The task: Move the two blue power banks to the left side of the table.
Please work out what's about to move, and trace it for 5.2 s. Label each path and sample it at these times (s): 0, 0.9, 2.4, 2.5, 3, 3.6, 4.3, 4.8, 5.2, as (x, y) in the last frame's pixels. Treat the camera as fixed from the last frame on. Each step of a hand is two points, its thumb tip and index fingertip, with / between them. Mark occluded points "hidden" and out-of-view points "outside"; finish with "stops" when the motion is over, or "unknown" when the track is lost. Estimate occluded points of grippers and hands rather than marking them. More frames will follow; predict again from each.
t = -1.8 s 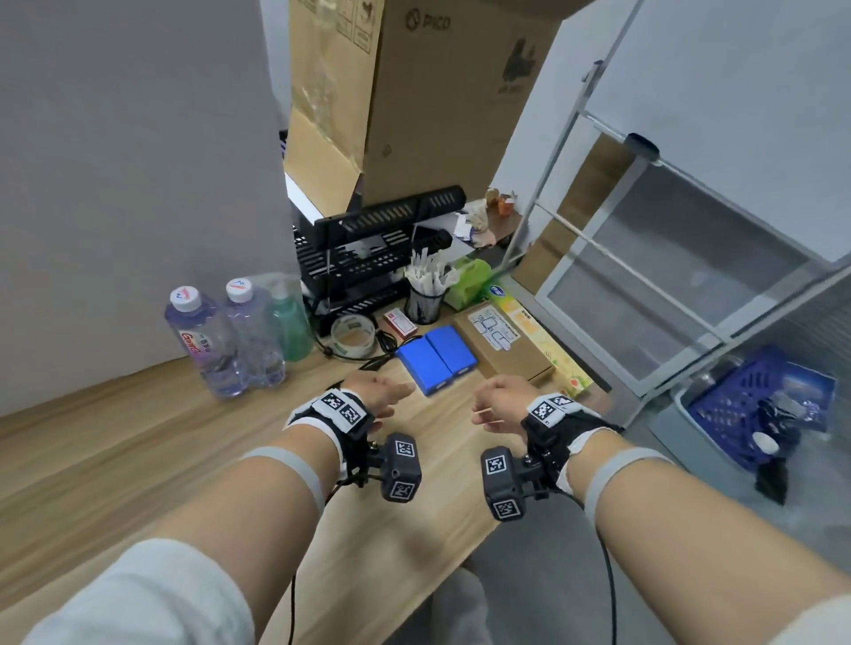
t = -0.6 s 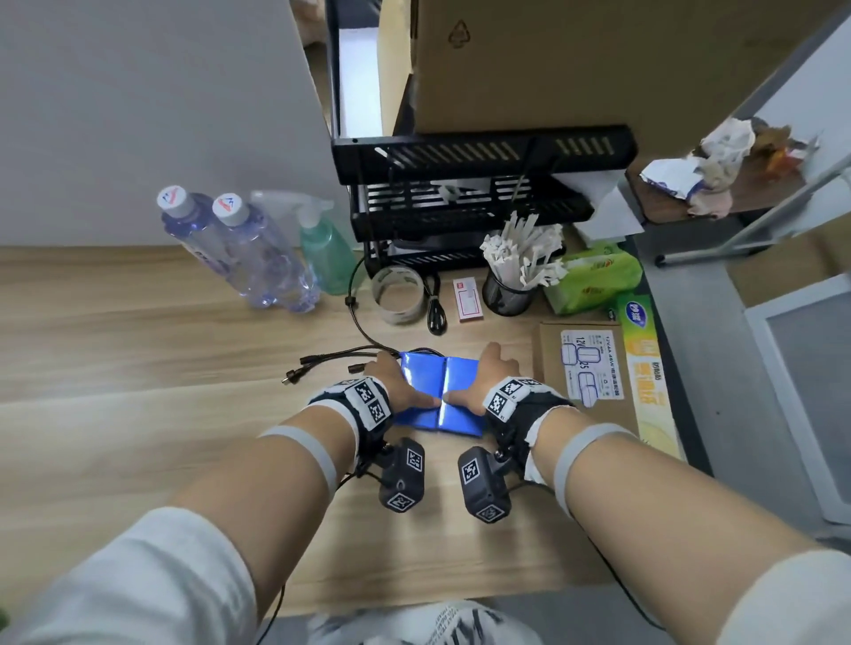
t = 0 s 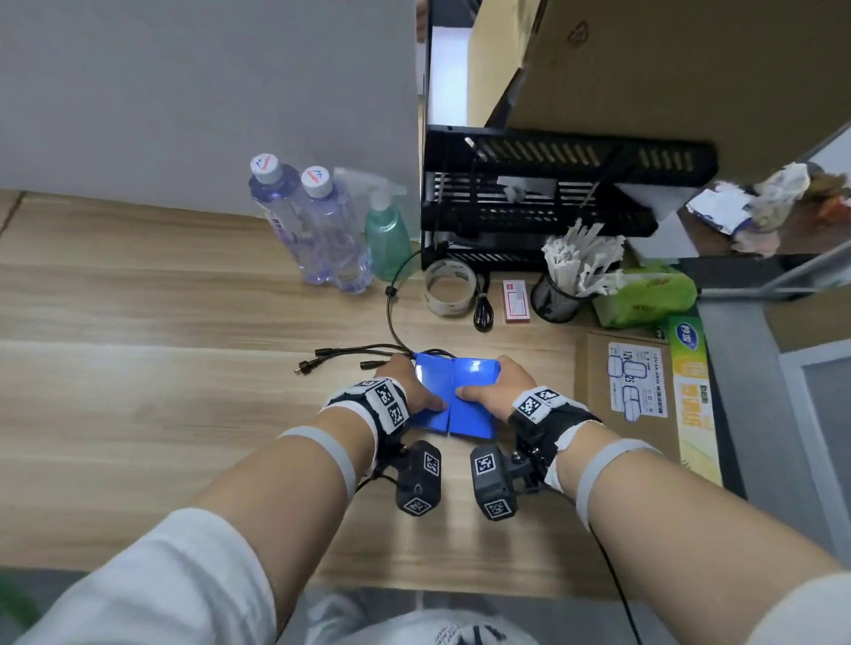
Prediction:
blue power bank: (433, 388) (267, 390) outside outside outside outside outside outside outside
blue power bank: (473, 395) (329, 368) outside outside outside outside outside outside outside
left hand: (448, 404)/(405, 374) (265, 379)/(270, 393) outside outside outside outside outside outside outside
right hand: (459, 394)/(480, 382) (299, 363)/(341, 346) outside outside outside outside outside outside outside

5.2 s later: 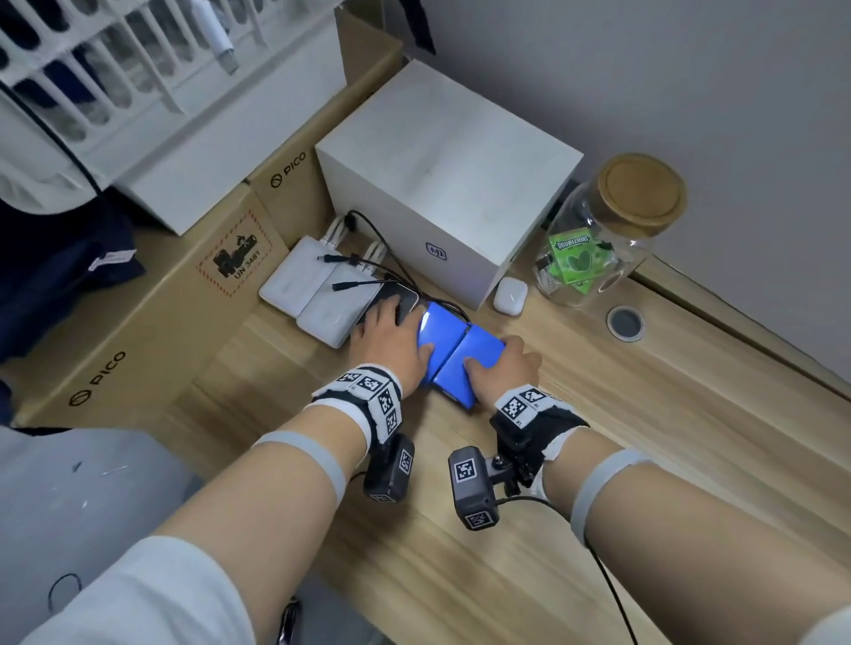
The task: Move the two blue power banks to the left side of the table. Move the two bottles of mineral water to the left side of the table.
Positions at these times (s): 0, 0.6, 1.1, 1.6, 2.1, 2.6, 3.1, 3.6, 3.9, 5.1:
blue power bank: (440, 336) (429, 336) (424, 345) stops
left hand: (428, 342)/(418, 301) (413, 351)/(407, 304) (559, 407)/(566, 378) outside outside unknown
right hand: (469, 359)/(500, 345) (462, 366)/(495, 340) (606, 440)/(617, 421) outside outside unknown

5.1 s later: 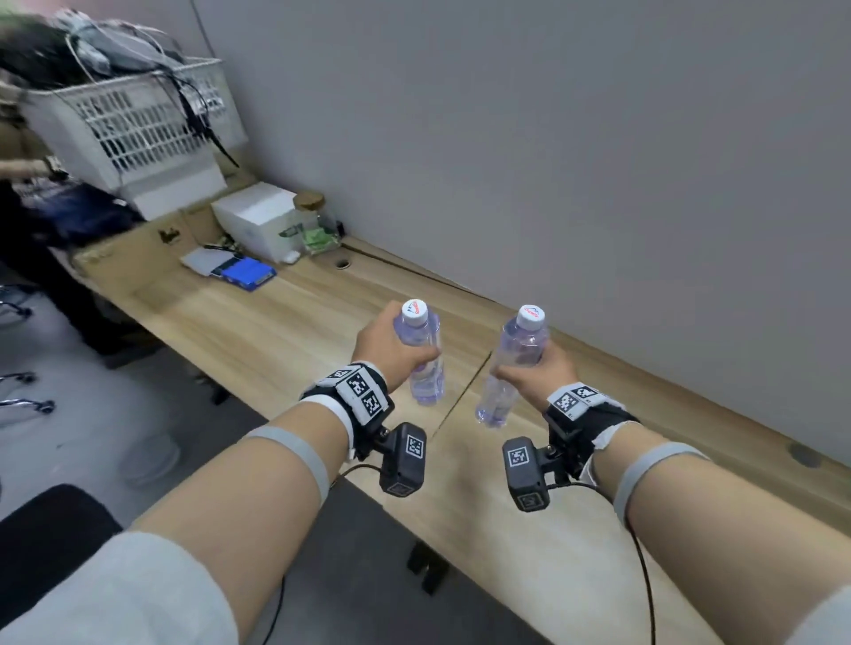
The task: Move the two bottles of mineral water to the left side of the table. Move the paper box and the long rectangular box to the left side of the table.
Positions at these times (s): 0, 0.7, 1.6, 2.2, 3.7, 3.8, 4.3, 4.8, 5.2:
water bottle with red label: (420, 351) (295, 286) (350, 238) (357, 228) hidden hidden hidden hidden hidden
clear water bottle: (511, 366) (346, 297) (376, 245) (382, 237) hidden hidden hidden hidden hidden
left hand: (437, 351)/(421, 325) (301, 281)/(292, 264) (352, 231)/(348, 223) (356, 225)/(354, 205) outside outside outside outside outside
right hand: (494, 372)/(511, 353) (327, 293)/(350, 284) (365, 247)/(381, 239) (371, 243)/(390, 235) outside outside outside outside outside

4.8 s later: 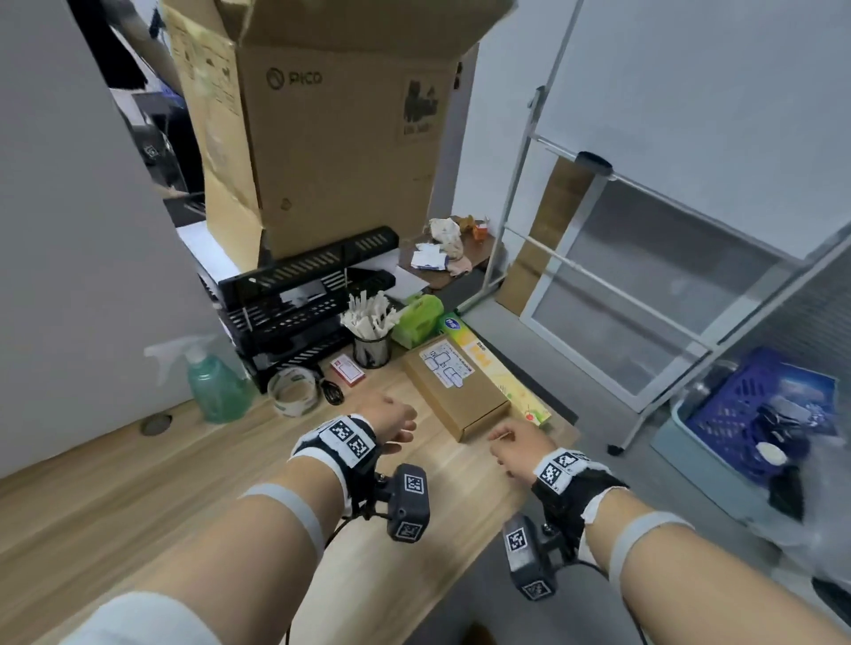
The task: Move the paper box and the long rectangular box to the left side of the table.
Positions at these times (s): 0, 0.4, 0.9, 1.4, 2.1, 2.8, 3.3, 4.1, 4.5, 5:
flat brown cardboard box: (453, 384) (453, 384) (456, 380) (462, 387) (322, 505) hidden hidden hidden hidden hidden
long yellow-green box: (495, 368) (495, 368) (485, 357) (504, 370) (421, 449) outside hidden hidden hidden hidden
left hand: (411, 412)/(411, 414) (441, 400)/(433, 400) (461, 388)/(443, 407) (476, 380)/(451, 411) (340, 512)/(320, 540) unknown
right hand: (491, 443)/(486, 442) (518, 410)/(513, 385) (513, 408)/(512, 370) (524, 414)/(517, 382) (438, 482)/(427, 444) outside unknown

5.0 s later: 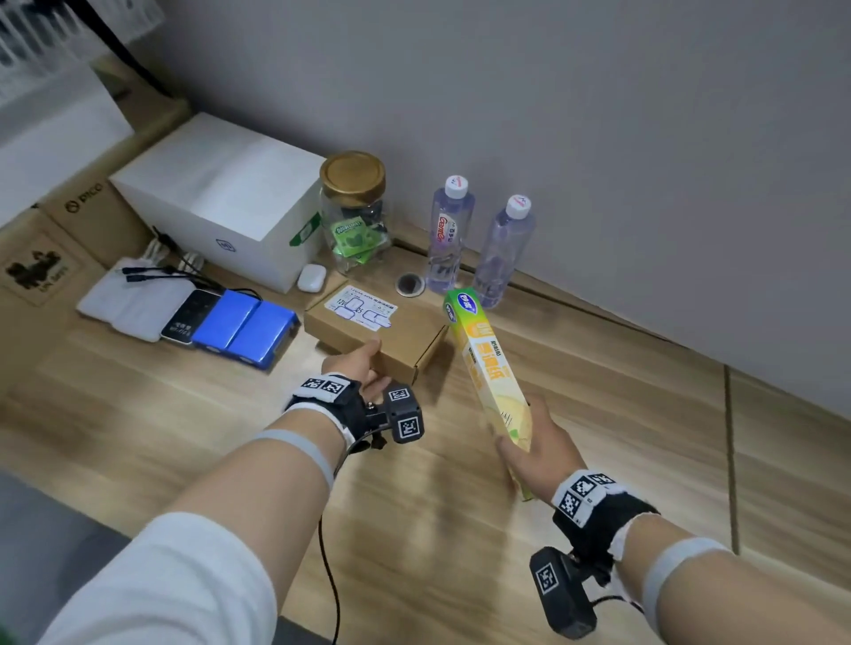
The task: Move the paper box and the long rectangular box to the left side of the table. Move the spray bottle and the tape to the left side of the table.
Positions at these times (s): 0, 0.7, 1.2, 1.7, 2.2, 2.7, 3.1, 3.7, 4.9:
long yellow-green box: (491, 379) (375, 342) (168, 386) (157, 359) (145, 352) (154, 360) stops
left hand: (382, 344)/(372, 356) (344, 327)/(372, 355) (167, 378)/(184, 395) (152, 352)/(160, 368) (210, 357)/(183, 363) (614, 453)/(621, 471) outside outside outside
right hand: (497, 438)/(515, 406) (407, 410)/(410, 364) (275, 422)/(295, 368) (276, 424)/(289, 396) (326, 419)/(338, 395) (720, 583)/(708, 567) outside outside outside

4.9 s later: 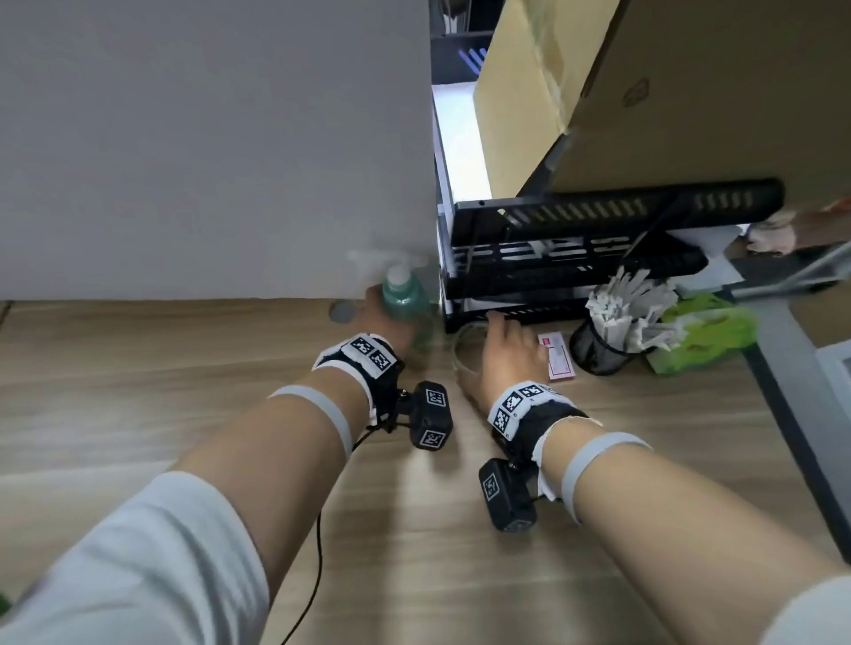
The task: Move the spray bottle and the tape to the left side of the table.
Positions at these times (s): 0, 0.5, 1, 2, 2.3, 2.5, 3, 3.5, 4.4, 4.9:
green spray bottle: (404, 299) (230, 388) outside outside outside outside outside outside outside outside
roll of clear tape: (473, 347) (360, 395) outside outside outside outside outside outside outside outside
left hand: (424, 310)/(394, 297) (268, 384)/(230, 365) outside outside outside outside outside outside outside outside
right hand: (452, 371)/(492, 318) (341, 429)/(375, 365) outside outside outside outside outside outside outside outside

